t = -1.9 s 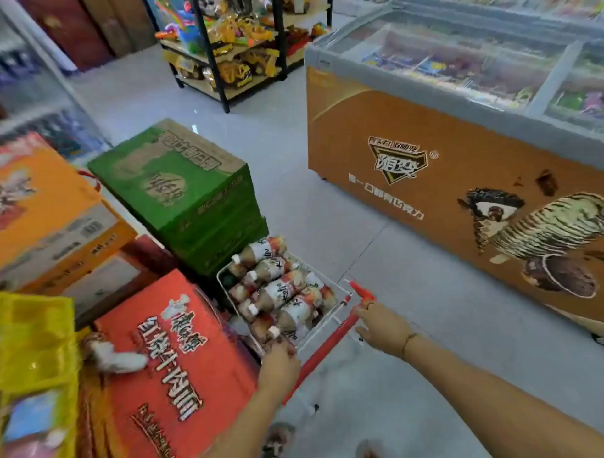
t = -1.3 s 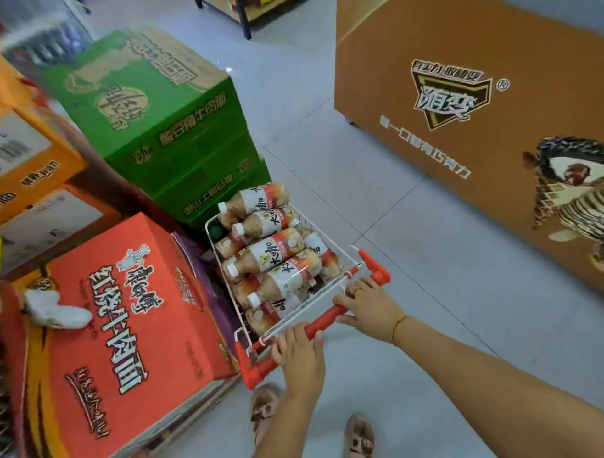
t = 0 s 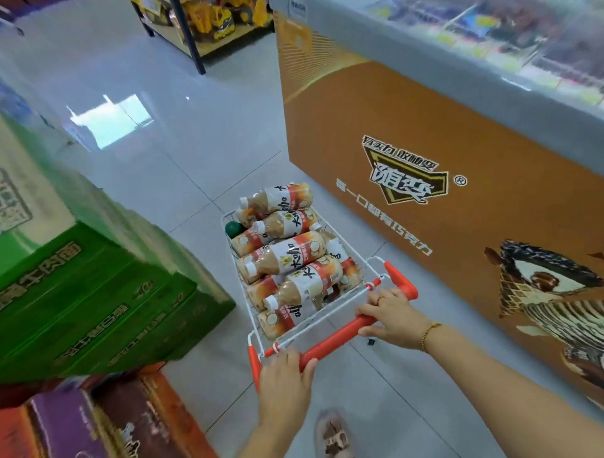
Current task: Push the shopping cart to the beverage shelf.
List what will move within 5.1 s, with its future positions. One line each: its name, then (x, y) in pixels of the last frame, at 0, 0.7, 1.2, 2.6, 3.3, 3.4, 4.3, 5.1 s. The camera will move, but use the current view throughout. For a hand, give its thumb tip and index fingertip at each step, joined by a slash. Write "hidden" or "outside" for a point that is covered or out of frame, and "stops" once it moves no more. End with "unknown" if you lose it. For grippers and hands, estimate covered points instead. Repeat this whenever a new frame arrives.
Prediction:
small white shopping cart with red handle: (302, 276) (280, 21) outside outside outside outside outside outside
coffee bottle with white cap: (306, 284) (276, 168) (222, 108) (46, 71) outside outside outside outside
coffee bottle with white cap: (285, 256) (257, 149) (204, 93) (19, 66) outside outside outside outside
coffee bottle with white cap: (286, 224) (255, 99) (196, 44) outside outside outside outside outside
coffee bottle with white cap: (277, 199) (244, 102) (188, 54) outside outside outside outside outside
left hand: (319, 355)/(306, 360) (291, 208)/(284, 223) (236, 137)/(232, 153) (79, 79)/(83, 93) outside outside outside outside
right hand: (356, 324)/(355, 314) (317, 189)/(316, 188) (259, 121)/(260, 123) (87, 66)/(85, 70) outside outside outside outside

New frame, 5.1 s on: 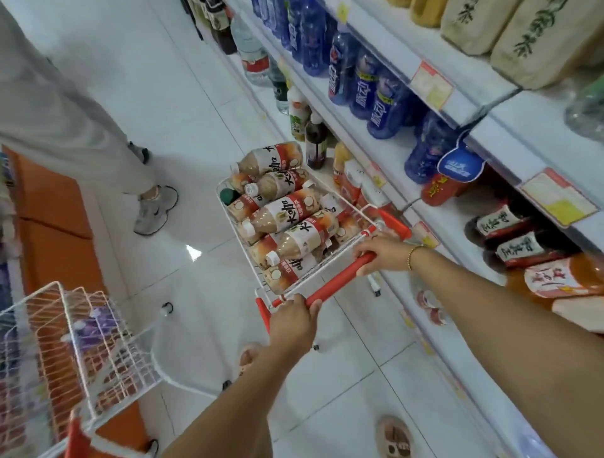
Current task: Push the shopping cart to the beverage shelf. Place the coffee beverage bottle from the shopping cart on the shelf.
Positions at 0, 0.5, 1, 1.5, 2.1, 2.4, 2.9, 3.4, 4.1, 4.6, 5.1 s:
small white shopping cart with red handle: (297, 236) (198, 106) (209, 30) outside outside outside outside outside hidden hidden hidden
coffee bottle with white cap: (304, 238) (279, 184) (281, 165) (280, 161) outside hidden hidden hidden outside outside outside
coffee bottle with white cap: (282, 212) (275, 170) (282, 159) (280, 150) outside outside outside outside outside outside outside
coffee bottle with white cap: (277, 184) (257, 127) (268, 107) (256, 89) (256, 89) (256, 89) (256, 89) hidden hidden hidden hidden
coffee bottle with white cap: (268, 160) (265, 114) (277, 103) (272, 94) (272, 94) (272, 94) (272, 94) (272, 94) hidden hidden hidden
left hand: (320, 296)/(306, 306) (292, 253)/(279, 262) (251, 161)/(236, 165) (264, 160)/(256, 162) outside outside unknown
right hand: (354, 273)/(355, 268) (336, 238)/(335, 231) (294, 206)/(294, 207) (271, 193)/(270, 200) (295, 29)/(313, 45) unknown

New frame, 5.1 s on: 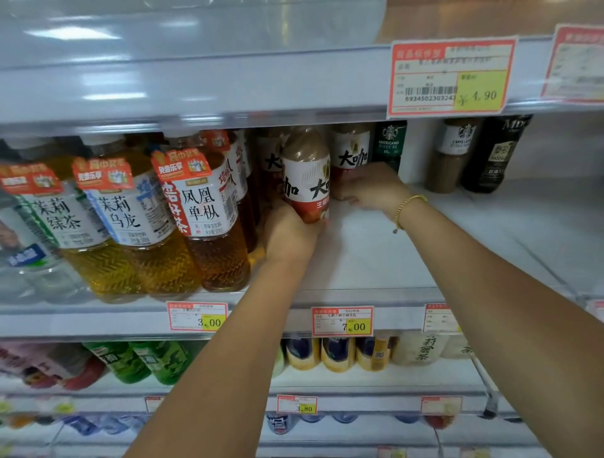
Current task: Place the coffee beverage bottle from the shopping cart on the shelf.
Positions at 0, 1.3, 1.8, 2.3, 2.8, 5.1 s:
coffee bottle with white cap: (306, 176) (310, 161) (314, 157) (307, 160) (310, 156) (315, 158)
left hand: (331, 219)/(292, 204) (295, 254)/(295, 259) (296, 254)/(295, 260) (298, 255)/(296, 262) (300, 252)/(296, 258) outside
right hand: (339, 191)/(342, 187) (302, 191)/(330, 182) (310, 184)/(322, 190) (286, 154)/(296, 118) (275, 145)/(293, 95) outside

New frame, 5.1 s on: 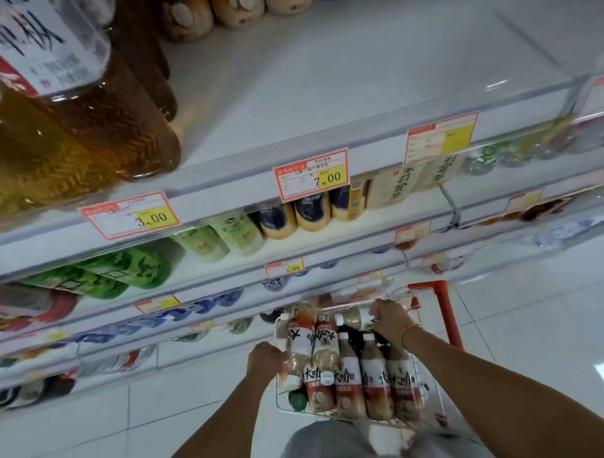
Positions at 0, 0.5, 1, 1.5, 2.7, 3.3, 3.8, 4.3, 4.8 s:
coffee bottle with white cap: (326, 348) (326, 343) (332, 341) (375, 346) outside outside outside outside outside
coffee bottle with white cap: (300, 342) (300, 338) (293, 334) (290, 331) (307, 11) outside outside outside outside
left hand: (289, 355)/(281, 370) (309, 366)/(298, 383) (287, 337)/(276, 335) (273, 325)/(280, 308) outside (317, 76)/(242, 41) (260, 33)/(210, 38) (258, 46)/(231, 45) (243, 53)/(232, 53)
right hand: (377, 323)/(372, 314) (320, 369)/(327, 363) (337, 328)/(349, 315) (363, 306)/(360, 274) outside (321, 55)/outside (262, 19)/outside (250, 16)/outside (247, 12)/outside

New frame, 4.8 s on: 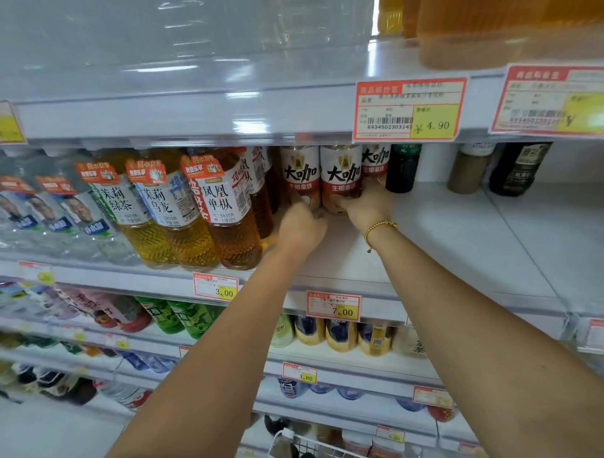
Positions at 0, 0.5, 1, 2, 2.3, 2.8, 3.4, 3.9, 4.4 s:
coffee bottle with white cap: (301, 174) (293, 174) (287, 174) stops
coffee bottle with white cap: outside outside outside outside outside outside outside (303, 397) (368, 245)
coffee bottle with white cap: outside outside outside outside outside outside outside outside (494, 262)
left hand: (320, 215)/(315, 212) (313, 218)/(304, 215) (303, 322)/(293, 353) outside outside outside outside (338, 438)/(290, 384) (385, 279)/(339, 223)
right hand: (331, 195)/(352, 186) (317, 197)/(350, 181) (337, 300)/(350, 309) outside outside outside outside outside/(444, 401) (431, 274)/(485, 198)

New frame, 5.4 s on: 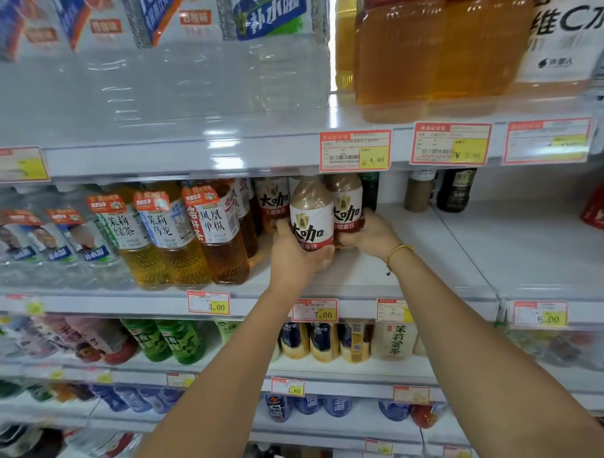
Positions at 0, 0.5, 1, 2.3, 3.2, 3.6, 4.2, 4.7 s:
coffee bottle with white cap: (312, 222) (288, 216) (285, 221) hidden hidden (260, 207) stops
coffee bottle with white cap: hidden hidden hidden outside outside outside (285, 251) (330, 235)
coffee bottle with white cap: hidden hidden hidden outside outside outside (407, 264) (384, 239)
left hand: (333, 248)/(295, 224) (312, 246)/(272, 225) (281, 273)/(273, 263) outside outside (287, 446)/(287, 446) (290, 259)/(282, 220) (345, 205)/(343, 183)
right hand: (329, 241)/(340, 224) (336, 219)/(346, 210) (281, 250)/(300, 231) outside outside outside/(343, 441) (437, 296)/(455, 261) (385, 229)/(388, 205)

